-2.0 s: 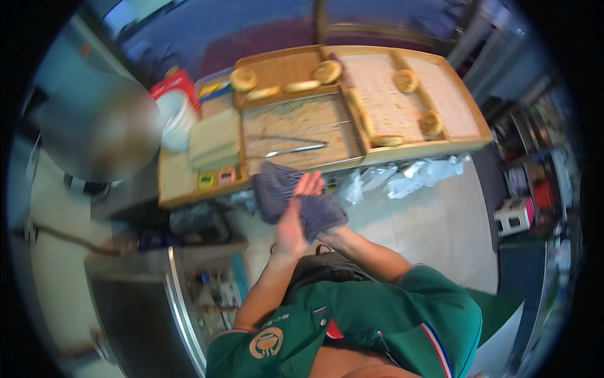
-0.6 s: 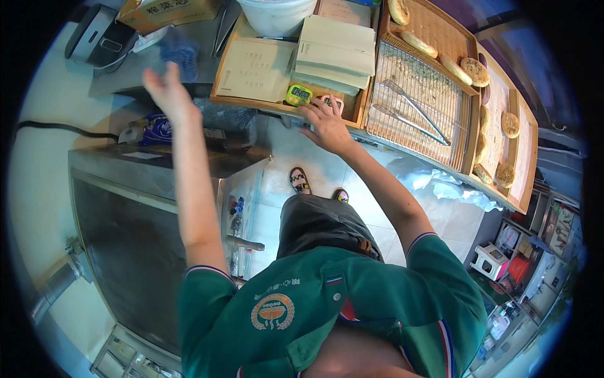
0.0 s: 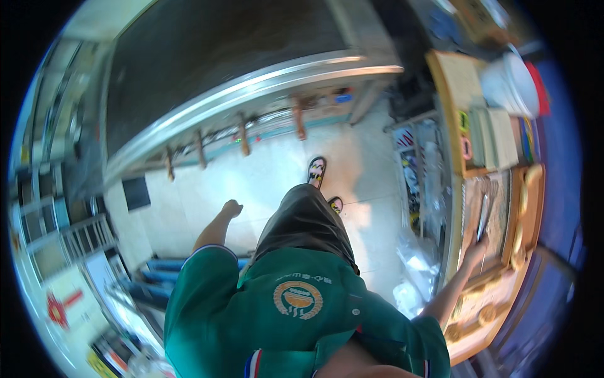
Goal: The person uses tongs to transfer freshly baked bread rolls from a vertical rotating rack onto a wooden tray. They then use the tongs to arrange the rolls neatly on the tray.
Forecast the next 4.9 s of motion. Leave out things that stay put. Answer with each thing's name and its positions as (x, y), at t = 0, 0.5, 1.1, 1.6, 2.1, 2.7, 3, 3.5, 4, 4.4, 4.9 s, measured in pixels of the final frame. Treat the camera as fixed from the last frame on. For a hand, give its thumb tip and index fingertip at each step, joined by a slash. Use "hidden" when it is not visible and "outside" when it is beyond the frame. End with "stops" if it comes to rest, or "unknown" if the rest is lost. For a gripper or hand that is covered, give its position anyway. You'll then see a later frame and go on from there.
metal tongs: (484, 213) (339, 205) (263, 218) (214, 201) (235, 197) (458, 223) (310, 201) (203, 199) (201, 207) (207, 197) (205, 183)
wire oven rack with wooden handle: (169, 163) (169, 163) (169, 156) (184, 187) (189, 194) (183, 194) (191, 193) (199, 198) stops
oval golden flatbread: hidden hidden hidden (187, 174) (214, 181) hidden hidden hidden hidden hidden hidden
round golden flatbread: hidden hidden hidden (174, 147) (177, 160) (171, 164) (180, 161) (185, 192) (184, 205) (204, 206) (207, 218)
round golden flatbread: hidden hidden hidden hidden (174, 139) (168, 142) (176, 138) (192, 156) (191, 156) (194, 159) (179, 182)
left hand: (243, 206)/(237, 207) (218, 193)/(209, 183) (191, 171)/(189, 180) (209, 226)/(208, 230) (210, 239)/(208, 245) (205, 237)/(204, 245) (213, 240)/(213, 246) (221, 251)/(220, 254) (221, 253)/(220, 255) (221, 258)/(220, 260) (221, 265)/(219, 261)
right hand: (477, 231)/(481, 231) (338, 229)/(347, 220) (273, 239)/(276, 228) (222, 208)/(223, 210) (244, 214)/(241, 210) (454, 223)/(449, 217) (314, 217)/(312, 214) (210, 206)/(210, 205) (214, 211)/(209, 203) (214, 205)/(216, 204) (211, 192)/(214, 191)

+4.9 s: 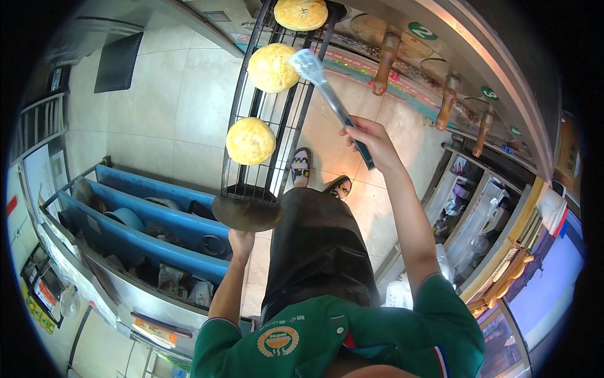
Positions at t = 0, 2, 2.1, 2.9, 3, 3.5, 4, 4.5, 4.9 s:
metal tongs: (332, 102) (287, 198) (287, 187) (330, 63) (335, 69) (370, 113) (333, 70) (369, 159) (367, 179)
wire oven rack with wooden handle: (269, 109) (271, 132) (271, 132) (274, 133) (275, 130) (274, 125) (270, 104) (294, 43) (300, 12)
round golden flatbread: (251, 141) (249, 189) (252, 174) (255, 208) (256, 210) (251, 214) (254, 170) (286, 32) hidden
round golden flatbread: (274, 67) (258, 137) (262, 121) (260, 164) (260, 166) (255, 172) (260, 120) (295, 3) hidden
round golden flatbread: (301, 12) (284, 71) (285, 69) (279, 110) (280, 112) (272, 119) (280, 66) hidden hidden
round golden flatbread: hidden hidden hidden (301, 13) (304, 20) (299, 57) (304, 9) hidden hidden
left hand: (253, 223)/(250, 216) (256, 228)/(252, 227) (256, 227)/(252, 227) (253, 250)/(245, 242) (252, 250)/(245, 243) (253, 253)/(244, 244) (256, 222)/(254, 215) (282, 103)/(271, 115) (288, 41)/(279, 46)
right hand: (349, 127)/(341, 123) (315, 211)/(306, 204) (314, 207)/(306, 196) (340, 78)/(331, 75) (348, 92)/(344, 85) (381, 152)/(382, 138) (344, 86)/(335, 89) (370, 196)/(374, 183) (367, 210)/(377, 199)

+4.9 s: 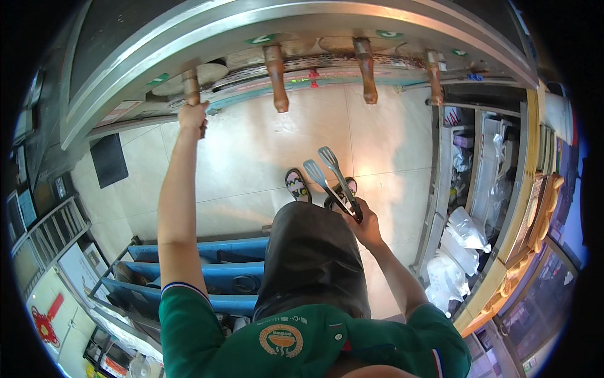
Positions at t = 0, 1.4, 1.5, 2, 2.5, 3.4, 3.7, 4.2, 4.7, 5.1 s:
metal tongs: (335, 184) (319, 169) (321, 171) (330, 152) (513, 205) (324, 169) (311, 107) (360, 144) (340, 111) (349, 114)
wire oven rack with wooden handle: (191, 82) (192, 101) stops
wire oven rack with wooden handle: (276, 69) (293, 165) (295, 167) (295, 168) (276, 178) (298, 172) (297, 172) (298, 176) (294, 172) (294, 167)
round purple flatbread: hidden (280, 137) (281, 141) (286, 162) (261, 179) (289, 153) (278, 102) (284, 122) (291, 162) (291, 167)
oval golden flatbread: hidden (279, 98) (281, 103) (291, 139) (535, 195) (533, 209) stops
round seeded flatbread: hidden (269, 61) (271, 64) (274, 78) (247, 97) (277, 82) (281, 101) (280, 69) (280, 89) (283, 52)
round seeded flatbread: hidden hidden hidden (277, 47) (248, 49) (284, 49) (282, 44) (285, 40) (279, 47) hidden
left hand: (208, 102)/(203, 110) (317, 231)/(312, 240) (319, 237)/(313, 240) (316, 255)/(314, 253) (309, 254)/(311, 254) (319, 252)/(314, 256) (319, 256)/(316, 259) (314, 274)/(311, 270) (312, 276)/(306, 273) (313, 278)/(302, 272)
right hand: (346, 215)/(354, 198) (341, 183)/(333, 181) (342, 184)/(334, 180) (350, 168)/(341, 165) (510, 210)/(506, 203) (352, 188)/(348, 172) (365, 118)/(347, 109) (378, 162)/(371, 161) (365, 135)/(364, 116) (376, 134)/(377, 114)

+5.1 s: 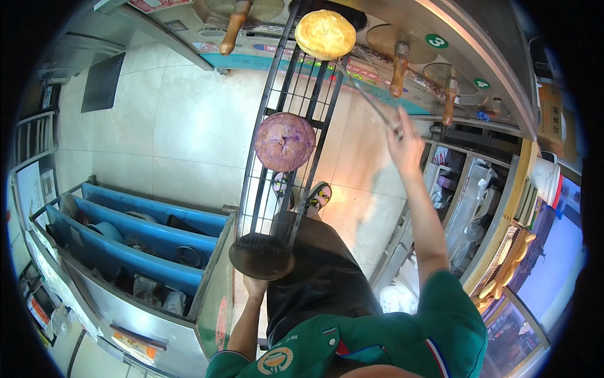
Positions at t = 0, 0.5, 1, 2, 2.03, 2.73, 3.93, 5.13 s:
metal tongs: (371, 99) (327, 98) (351, 85) (365, 94) (373, 106) (364, 191) (387, 169) (388, 202)
wire oven rack with wooden handle: (288, 142) (285, 141) (297, 131) (295, 105) (298, 91) (341, 19) (340, 62) (340, 62)
wire oven rack with wooden handle: (400, 62) (400, 62) (400, 62) (400, 62) (400, 62) (400, 62) (354, 151) (341, 171)
round purple flatbread: (284, 142) (282, 145) (299, 122) (294, 84) (298, 69) hidden hidden hidden
round seeded flatbread: (325, 34) (325, 37) (333, 20) (328, 14) (328, 14) hidden hidden hidden
round purple flatbread: hidden hidden hidden hidden hidden hidden (351, 109) (323, 147)
oval golden flatbread: hidden hidden hidden hidden hidden hidden (367, 77) (357, 179)
round seeded flatbread: hidden hidden hidden hidden hidden hidden (380, 48) (361, 77)
left hand: (270, 265)/(259, 256) (265, 265)/(254, 254) (274, 244)/(267, 236) (289, 198)/(281, 199) (293, 187)/(284, 190) (323, 37)/(309, 39) (340, 237)/(332, 238) (326, 262)/(323, 260)
right hand: (389, 126)/(397, 108) (339, 117)/(333, 116) (361, 99)/(346, 101) (371, 117)/(366, 117) (373, 128)/(371, 124) (362, 220)/(368, 212) (400, 189)/(390, 187) (403, 223)/(394, 221)

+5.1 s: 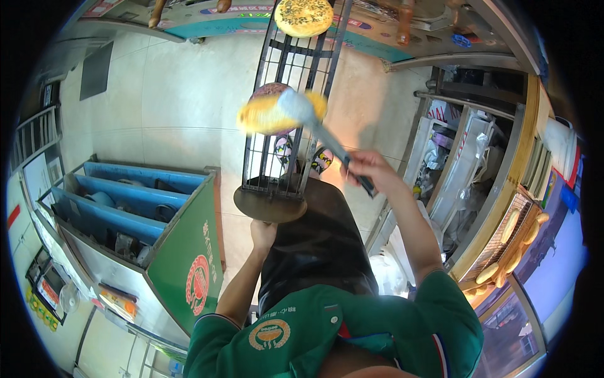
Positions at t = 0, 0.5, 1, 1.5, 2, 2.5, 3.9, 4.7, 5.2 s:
metal tongs: (327, 138) (303, 149) (340, 60) (340, 97) (341, 43) (401, 86) (300, 149) (408, 124) (477, 191)
wire oven rack with wooden handle: (288, 113) (285, 111) (289, 109) (287, 109) (288, 109) (292, 105) (288, 105) (313, 7) outside
round purple flatbread: (270, 92) (285, 76) (287, 83) (280, 107) hidden hidden (282, 98) outside hidden
oval golden flatbread: (281, 112) (271, 129) (275, 131) (274, 133) (266, 155) (267, 161) (272, 117) (416, 74) (506, 165)
round seeded flatbread: (303, 16) (304, 14) (303, 19) (285, 80) (282, 105) (284, 114) (292, 69) hidden hidden
round golden flatbread: hidden hidden outside outside outside (306, 47) (312, 14) hidden hidden
left hand: (278, 216)/(275, 213) (277, 216)/(274, 217) (277, 219)/(273, 223) (276, 220)/(273, 221) (267, 232)/(266, 228) (269, 236)/(263, 229) (276, 210)/(275, 209) (308, 76)/(297, 84) outside
right hand: (349, 165)/(338, 163) (329, 179)/(322, 173) (354, 80)/(348, 79) (389, 117)/(379, 101) (350, 58)/(343, 58) (406, 100)/(409, 83) (321, 170)/(315, 167) (405, 163)/(390, 146) (469, 211)/(462, 191)

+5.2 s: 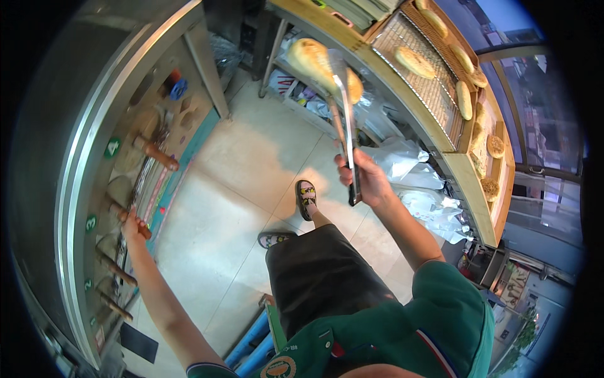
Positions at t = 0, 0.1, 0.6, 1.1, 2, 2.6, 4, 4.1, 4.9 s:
metal tongs: (344, 128) (378, 116) (424, 97) (311, 133) (242, 173) (456, 61) (213, 172) (213, 172) (480, 65)
wire oven rack with wooden handle: (149, 149) (149, 149) (152, 144) (164, 154) (228, 193) (225, 192) (236, 192) (235, 192) (214, 185)
oval golden flatbread: (325, 70) (371, 61) (417, 56) stops
oval golden flatbread: hidden hidden hidden (140, 143) (226, 183) (442, 37) hidden hidden hidden
oval golden flatbread: hidden hidden hidden hidden (204, 154) (457, 27) hidden hidden hidden
oval seeded flatbread: hidden hidden hidden hidden (173, 162) (167, 178) (199, 182) (203, 182) (467, 45)
oval seeded flatbread: hidden hidden hidden hidden (150, 149) (144, 162) (176, 172) (176, 175) (469, 24)
oval seeded flatbread: hidden hidden hidden hidden (127, 136) hidden (161, 142) (161, 144) (137, 146)
left hand: (135, 204)/(136, 215) (128, 208)/(129, 218) (152, 152)/(149, 168) (215, 182)/(219, 194) (306, 229)/(309, 234) (293, 240)/(299, 252) (327, 237)/(324, 237) (326, 238)/(322, 238) (283, 237)/(285, 247)
right hand: (361, 152)/(339, 144) (385, 138)/(366, 129) (428, 108)/(412, 106) (341, 147)/(339, 151) (270, 176)/(262, 178) (459, 71)/(452, 69) (231, 175)/(228, 178) (235, 174)/(231, 177) (482, 79)/(474, 77)

